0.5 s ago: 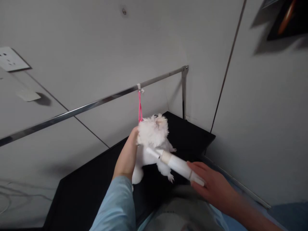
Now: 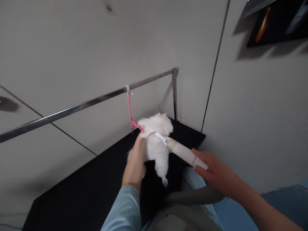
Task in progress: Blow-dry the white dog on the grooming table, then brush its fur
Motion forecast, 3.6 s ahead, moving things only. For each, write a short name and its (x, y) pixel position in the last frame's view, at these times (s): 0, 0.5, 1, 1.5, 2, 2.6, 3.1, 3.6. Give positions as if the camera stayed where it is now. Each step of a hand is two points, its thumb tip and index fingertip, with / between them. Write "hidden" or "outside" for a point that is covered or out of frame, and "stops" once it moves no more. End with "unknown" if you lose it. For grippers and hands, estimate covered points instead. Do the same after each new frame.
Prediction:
white dryer brush with gray hose: (182, 151) (178, 136) (173, 129) (165, 132) (162, 132) (165, 130) (165, 132) (164, 133)
small white dog: hidden hidden (161, 141) (157, 144) (157, 146) (157, 145) (156, 147) (154, 150)
right hand: (197, 162)/(191, 149) (187, 142)/(183, 136) (180, 134)/(177, 128) (174, 138)/(169, 134) (172, 139)/(167, 133) (175, 140)/(170, 130) stops

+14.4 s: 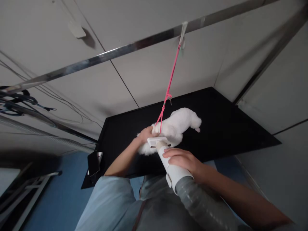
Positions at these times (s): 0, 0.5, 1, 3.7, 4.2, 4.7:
white dryer brush with gray hose: (169, 163) (170, 162) (164, 155) (157, 151) (157, 153) (165, 153)
small white dog: (171, 128) (172, 121) (171, 119) (166, 121) stops
left hand: (159, 135)/(156, 130) (159, 137)/(160, 138) (157, 133)/(156, 135) (156, 131)/(155, 131) (157, 129)/(156, 133) (160, 141)/(160, 142)
right hand: (172, 173)/(168, 165) (170, 172)/(166, 165) (163, 159)/(160, 160) (159, 156)/(155, 154) (159, 160)/(155, 158) (167, 159)/(163, 157)

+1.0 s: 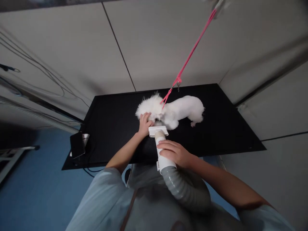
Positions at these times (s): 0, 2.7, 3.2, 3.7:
white dryer brush with gray hose: (163, 151) (156, 145) (155, 147) (164, 149)
left hand: (155, 124)/(154, 125) (154, 121)/(153, 121) (155, 119)/(154, 123) (158, 132)/(156, 134)
right hand: (162, 156)/(158, 155) (157, 150)/(153, 149) (157, 155)/(153, 153) (165, 155)/(162, 153)

